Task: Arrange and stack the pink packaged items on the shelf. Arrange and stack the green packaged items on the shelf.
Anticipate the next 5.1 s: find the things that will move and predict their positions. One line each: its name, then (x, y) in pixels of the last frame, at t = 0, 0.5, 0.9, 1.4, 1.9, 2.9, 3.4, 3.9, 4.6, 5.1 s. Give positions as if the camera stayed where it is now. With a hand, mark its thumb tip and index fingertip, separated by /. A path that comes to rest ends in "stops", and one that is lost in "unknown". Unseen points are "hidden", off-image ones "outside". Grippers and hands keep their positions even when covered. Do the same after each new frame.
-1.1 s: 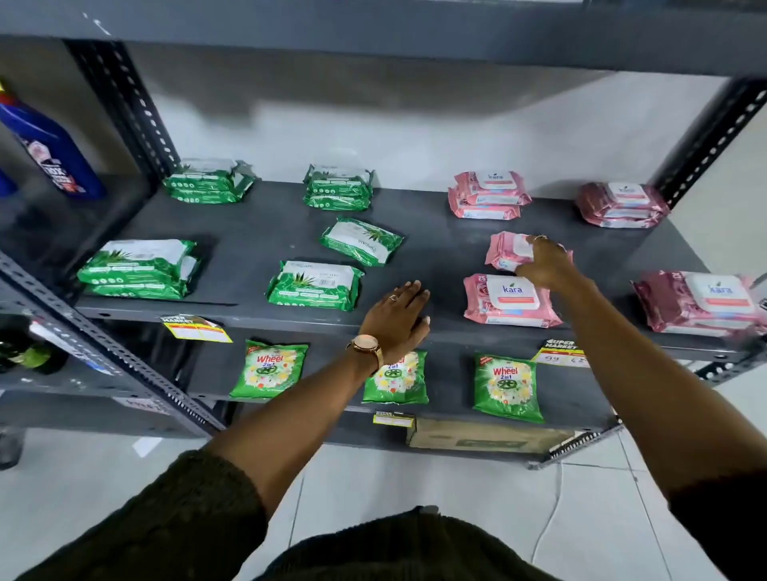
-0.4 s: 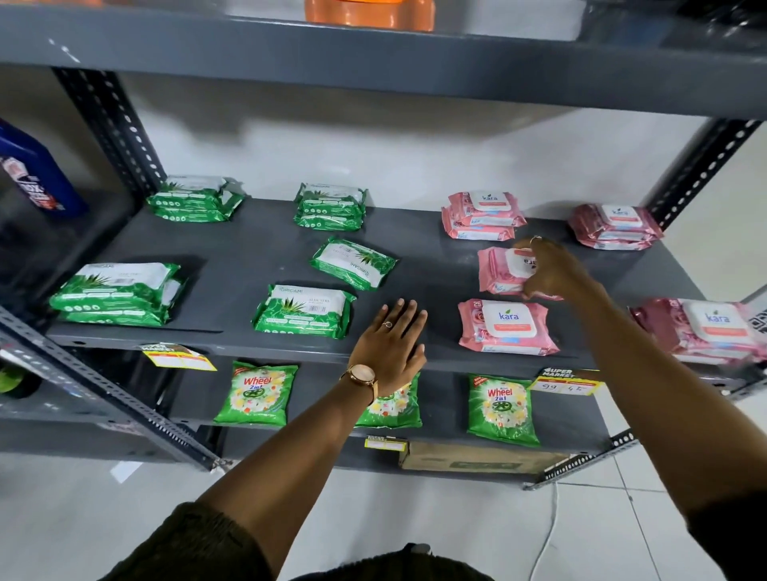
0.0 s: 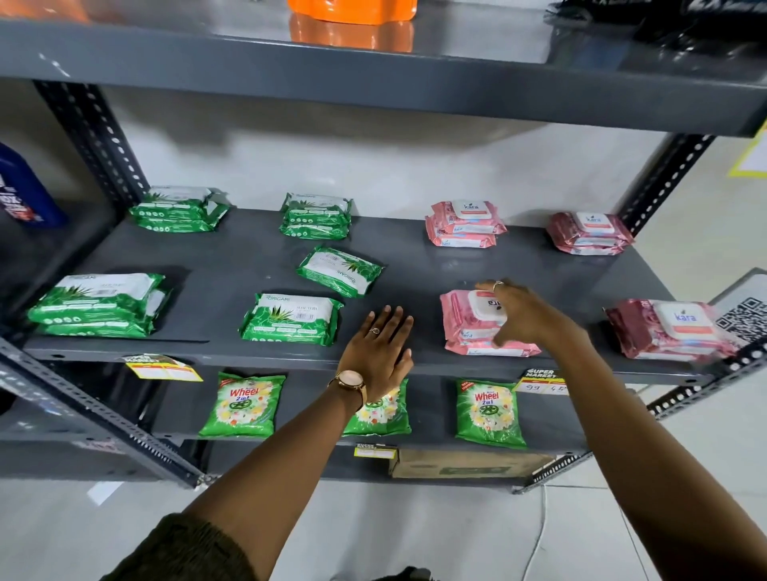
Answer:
pink Kara wipes pack: (483, 314) (498, 319) (492, 317) (487, 313) (487, 312) (494, 314) stops
green aloe wipes pack: (340, 271) (340, 271) (340, 271) (340, 271) (340, 271) (339, 273) (291, 307) (287, 309) (296, 306) (293, 305)
left hand: (406, 349)/(407, 315) (407, 349)/(408, 314) (407, 348)/(407, 313) (407, 348)/(407, 314) (405, 348)/(406, 315) (330, 288)/(349, 252) (279, 326)/(299, 278) (293, 266)/(268, 236) (305, 335)/(304, 291) (320, 333)/(297, 301)
right hand: (493, 347)/(478, 286) (486, 288)/(525, 292) (517, 330)/(481, 285) (491, 335)/(487, 283) (497, 338)/(487, 286) (356, 343)/(378, 312) stops

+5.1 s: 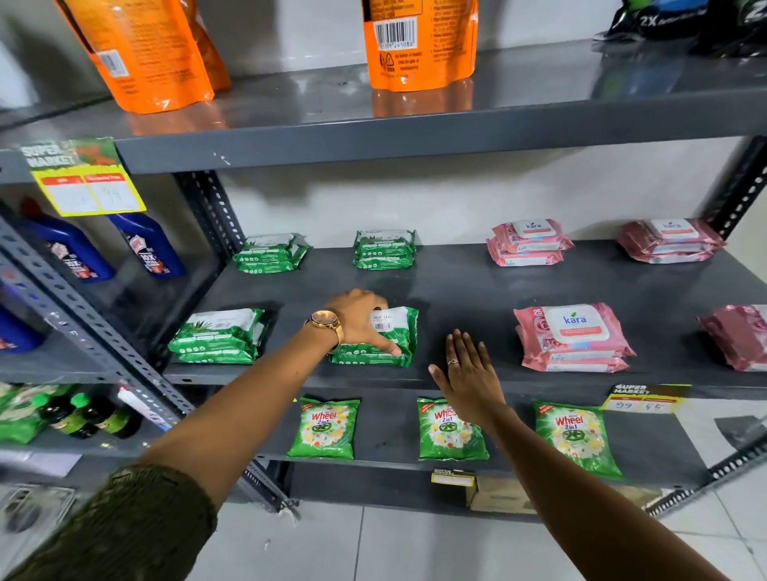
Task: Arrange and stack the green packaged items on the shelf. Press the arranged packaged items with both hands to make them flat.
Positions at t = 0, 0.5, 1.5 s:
left hand: (402, 353)/(377, 325) (401, 357)/(385, 321) (388, 334)/(380, 303)
right hand: (434, 364)/(451, 335) (436, 365)/(453, 335) (549, 332)/(572, 301)

